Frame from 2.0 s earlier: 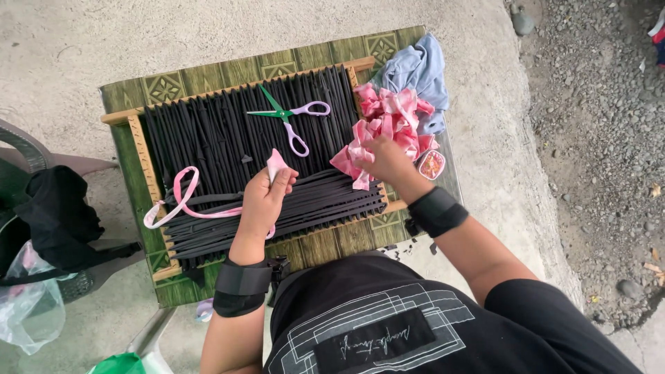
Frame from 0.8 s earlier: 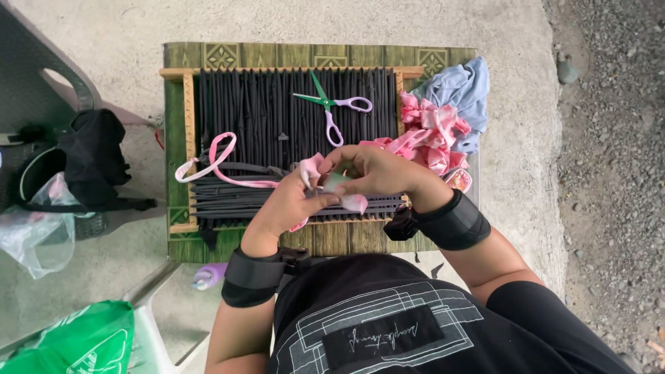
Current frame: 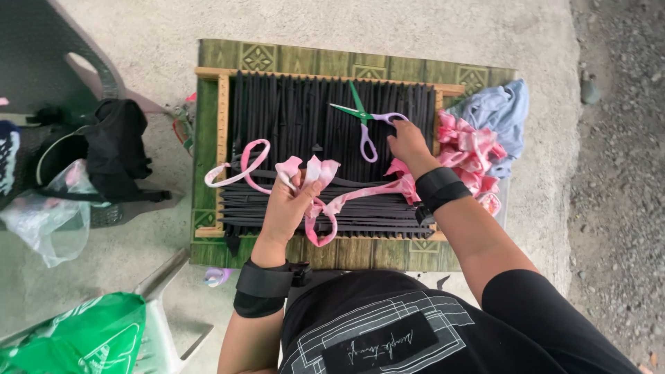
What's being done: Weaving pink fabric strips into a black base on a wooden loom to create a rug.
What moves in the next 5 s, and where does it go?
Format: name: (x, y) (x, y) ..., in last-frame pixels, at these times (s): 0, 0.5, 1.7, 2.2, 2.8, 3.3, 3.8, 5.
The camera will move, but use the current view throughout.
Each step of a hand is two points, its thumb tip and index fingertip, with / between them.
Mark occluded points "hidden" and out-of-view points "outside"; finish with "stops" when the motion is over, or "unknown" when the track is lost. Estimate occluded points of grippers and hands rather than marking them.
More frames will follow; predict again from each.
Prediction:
scissors with green blades and lilac handles: (366, 117) (381, 128) (424, 232) (418, 238) (427, 248) (423, 241) (428, 247) (439, 247)
thin looped pink fabric strip: (260, 189) (249, 189) (296, 278) stops
wide pink and white fabric strip: (338, 201) (322, 201) (394, 246) (394, 243) (398, 250) (397, 252) (406, 246) (398, 254)
left hand: (319, 182)/(298, 190) (297, 173)/(284, 183) (381, 217)/(361, 227) (380, 216)/(359, 215) (403, 227)/(372, 215) (404, 223)/(393, 193) (414, 229)/(385, 216) (406, 222)/(379, 219)
right hand: (389, 134)/(393, 120) (396, 141)/(397, 140) (425, 267)/(422, 230) (417, 254)/(418, 242) (423, 265)/(423, 249) (419, 255)/(421, 244) (423, 259)/(422, 240) (434, 249)/(438, 238)

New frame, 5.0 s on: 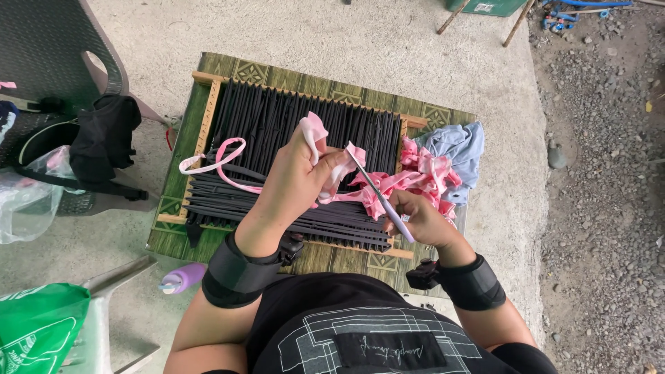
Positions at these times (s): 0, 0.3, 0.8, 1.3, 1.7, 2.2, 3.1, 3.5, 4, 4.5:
scissors with green blades and lilac handles: (378, 194) (379, 193) (374, 162) (348, 143) stops
wide pink and white fabric strip: (337, 183) (336, 185) (327, 195) (334, 195) (345, 182) (351, 179) (346, 193) (334, 182) (344, 192) (348, 191)
left hand: (344, 152)/(321, 147) (344, 155)/(318, 151) (326, 154)/(307, 155) (321, 167)/(320, 150) (342, 183)/(338, 183) (350, 173)/(339, 162) (342, 165)/(342, 163) (335, 150)/(337, 155) (323, 152)/(331, 152) (347, 174)/(349, 169)
right hand: (383, 222)/(389, 213) (385, 223)/(393, 215) (379, 189)/(389, 177) (352, 163)/(345, 164) (352, 160)/(349, 160) (357, 160)/(353, 157) (358, 170)/(356, 175) (341, 183)/(356, 170) (351, 183)/(351, 182) (350, 161)/(346, 153)

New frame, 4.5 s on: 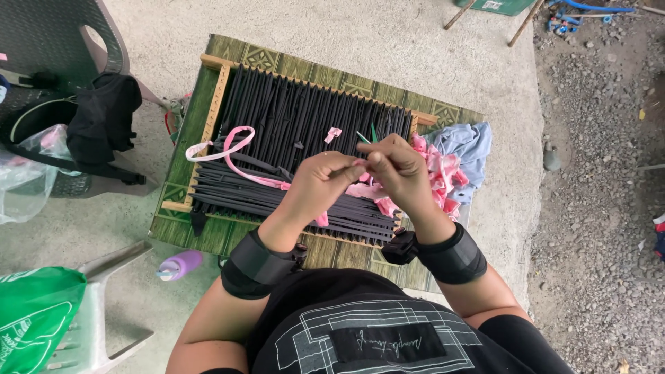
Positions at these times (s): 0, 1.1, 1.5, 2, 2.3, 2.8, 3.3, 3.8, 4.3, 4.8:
left hand: (364, 173)/(365, 168) (363, 174)/(355, 164) (365, 179)/(366, 169) (368, 180)/(369, 160) (367, 179)/(365, 169) (357, 169)/(360, 161) (359, 170)/(368, 154) (362, 175)/(363, 166) (371, 180)/(368, 174) (366, 171)/(370, 166)
right hand: (368, 160)/(364, 152) (365, 174)/(367, 170) (368, 172)/(370, 167) (373, 169)/(378, 164) (367, 171)/(373, 169) (369, 170)/(374, 167) (373, 167)/(370, 165) (377, 171)/(379, 168) (376, 172)/(374, 173) (378, 172)/(374, 172)

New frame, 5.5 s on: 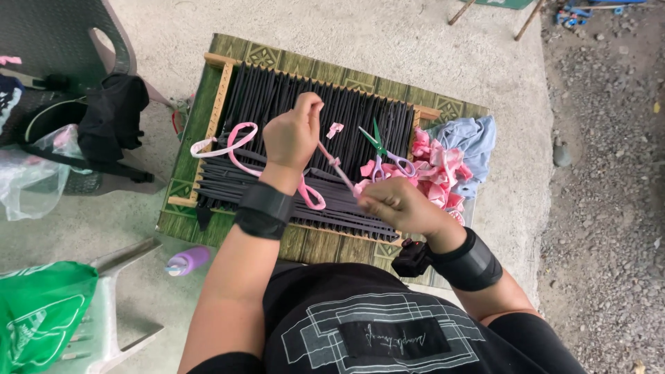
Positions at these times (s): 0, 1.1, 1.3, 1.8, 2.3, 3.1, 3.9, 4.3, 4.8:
scissors with green blades and lilac handles: (381, 152) (381, 152) (381, 152) (381, 152) (382, 145) (416, 150) (464, 172) (450, 189) (435, 192)
thin looped pink fabric strip: (253, 172) (259, 171) (272, 175) (253, 171) (247, 156) (240, 136) (297, 166) (300, 176) (284, 185)
wide pink and white fabric strip: (354, 187) (427, 160) (406, 152) (339, 168) (335, 163) (340, 150) (416, 174) (419, 182) (415, 190)
left hand: (320, 105)/(315, 104) (339, 190)/(333, 185) (287, 153)/(286, 154) (240, 148)/(230, 127) (314, 166)/(311, 155) (322, 134)/(318, 133) (412, 153)/(414, 148) (420, 157)/(421, 155) (416, 165)/(417, 162)
right hand: (360, 204)/(368, 211) (498, 149)/(484, 164) (514, 156)/(510, 170) (398, 195)/(392, 191) (397, 152)/(395, 151) (416, 168)/(411, 163) (458, 210)/(437, 189) (440, 226)/(432, 200) (419, 234)/(420, 210)

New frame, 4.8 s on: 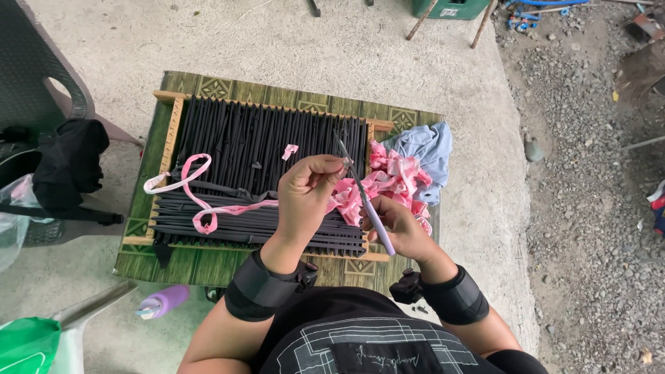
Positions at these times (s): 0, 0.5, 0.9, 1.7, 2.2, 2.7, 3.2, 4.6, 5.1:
scissors with green blades and lilac handles: (364, 195) (363, 200) (359, 200) (349, 200) (358, 191) (349, 196) (345, 195) (353, 175) (308, 144)
thin looped pink fabric strip: (205, 206) (190, 207) (183, 207) (182, 207) (186, 203) (189, 197) (187, 196) (194, 187) (185, 168)
wide pink and white fabric strip: (342, 195) (335, 195) (329, 196) (319, 198) (315, 201) (315, 203) (314, 202) (302, 198) (287, 169)
left hand: (340, 171)/(340, 168) (330, 170)/(331, 165) (324, 170)/(323, 168) (317, 170)/(316, 172) (314, 165)/(317, 164) (312, 173)/(301, 162) (314, 176)/(294, 172) (295, 156)/(277, 148) (262, 138)/(260, 123)
right hand: (364, 239)/(364, 215) (360, 230)/(365, 220) (353, 227)/(357, 222) (345, 236)/(347, 225) (347, 220)/(350, 210) (342, 230)/(361, 210) (338, 226)/(363, 214) (346, 200)/(364, 194) (292, 200)/(288, 182)

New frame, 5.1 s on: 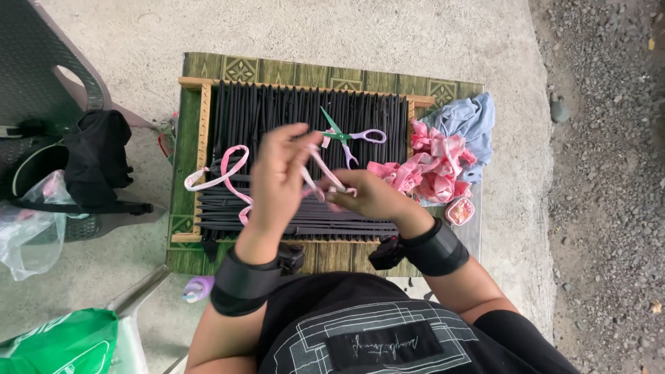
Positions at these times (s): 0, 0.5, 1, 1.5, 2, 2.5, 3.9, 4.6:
scissors with green blades and lilac handles: (345, 137) (345, 137) (345, 137) (345, 137) (345, 137) (345, 137) (439, 129) (370, 204)
thin looped pink fabric strip: (238, 195) (235, 188) (221, 183) stops
wide pink and white fabric strip: (328, 173) (343, 183) (343, 196) (313, 189) (334, 193) (322, 166) (314, 158) (331, 172)
left hand: (305, 145)/(303, 128) (126, 155)/(104, 154) (337, 221)/(346, 188) (145, 171)/(179, 181) (323, 205)/(313, 164) (326, 184)/(325, 175) (314, 154)/(320, 160) (327, 162)/(332, 162)
right hand: (332, 203)/(325, 182) (493, 174)/(488, 184) (354, 204)/(346, 188) (400, 197)/(397, 198) (368, 200)/(356, 188) (329, 164)/(317, 143) (439, 141)/(430, 137) (378, 234)/(377, 214)

